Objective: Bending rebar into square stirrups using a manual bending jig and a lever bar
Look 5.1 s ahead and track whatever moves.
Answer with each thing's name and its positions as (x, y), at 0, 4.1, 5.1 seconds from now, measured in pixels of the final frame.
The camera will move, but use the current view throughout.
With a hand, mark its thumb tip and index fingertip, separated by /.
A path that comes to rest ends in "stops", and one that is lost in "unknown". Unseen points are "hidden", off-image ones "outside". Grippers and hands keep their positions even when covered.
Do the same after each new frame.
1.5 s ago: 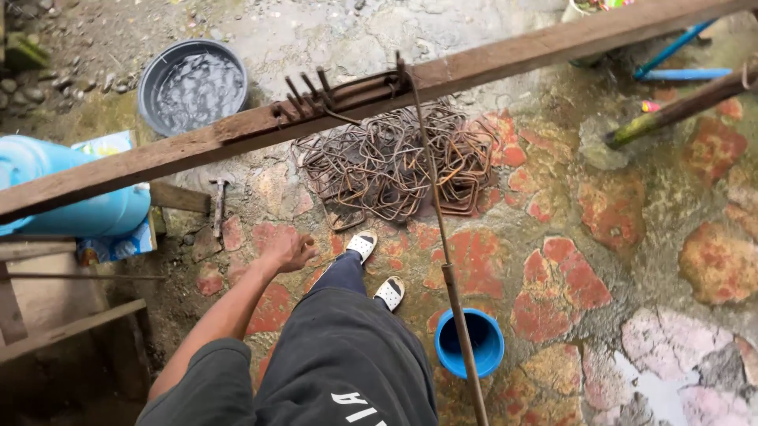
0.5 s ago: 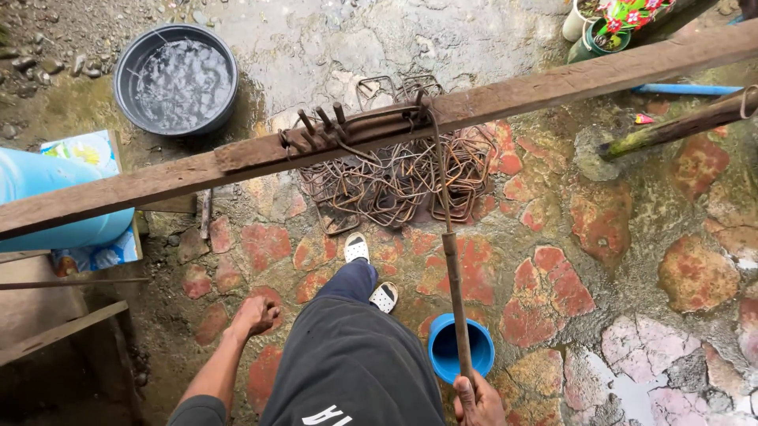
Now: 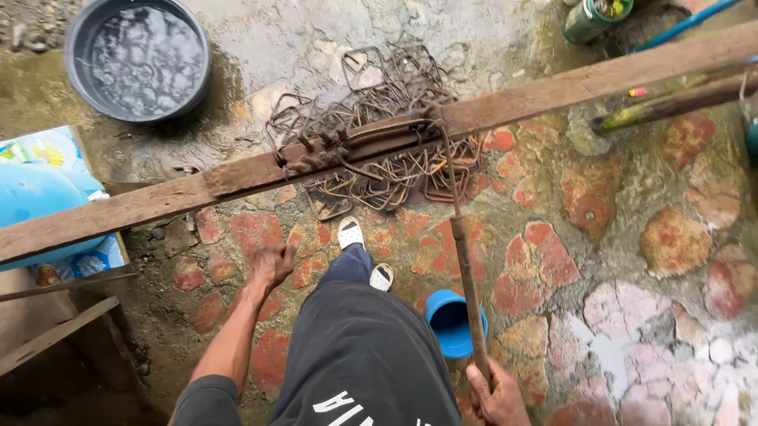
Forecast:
rusty metal lever pipe: (471, 302) (527, 225) (537, 99)
partly bent rebar rod: (436, 123) (327, 177) (342, 158)
left hand: (296, 245)/(281, 263) (297, 200)/(325, 205) (344, 199)/(361, 195)
right hand: (471, 366)/(469, 374) (601, 255)/(616, 246) (584, 97)/(588, 81)

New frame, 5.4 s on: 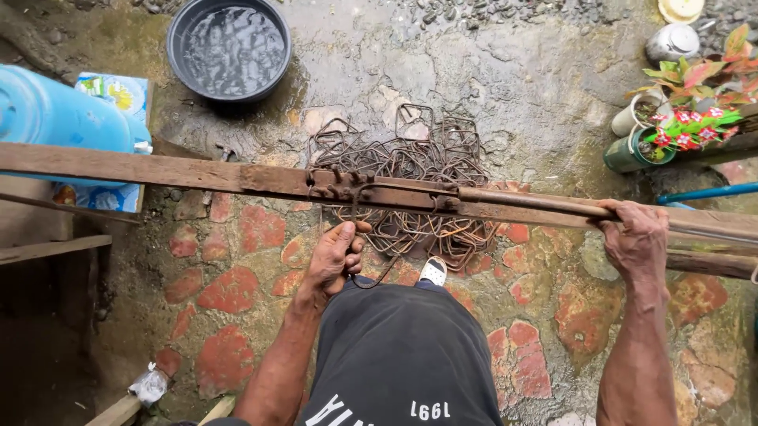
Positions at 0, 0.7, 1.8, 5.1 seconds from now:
rusty metal lever pipe: (551, 205) (543, 203) (581, 190) (582, 263)
partly bent rebar rod: (361, 189) (362, 191) (350, 180) (362, 168)
left hand: (352, 225)/(367, 229) (353, 228)/(370, 226) (346, 230)/(349, 217) (348, 229)/(355, 236)
right hand: (595, 220)/(598, 207) (592, 221)/(598, 198) (710, 228)/(740, 230) (699, 377)/(698, 384)

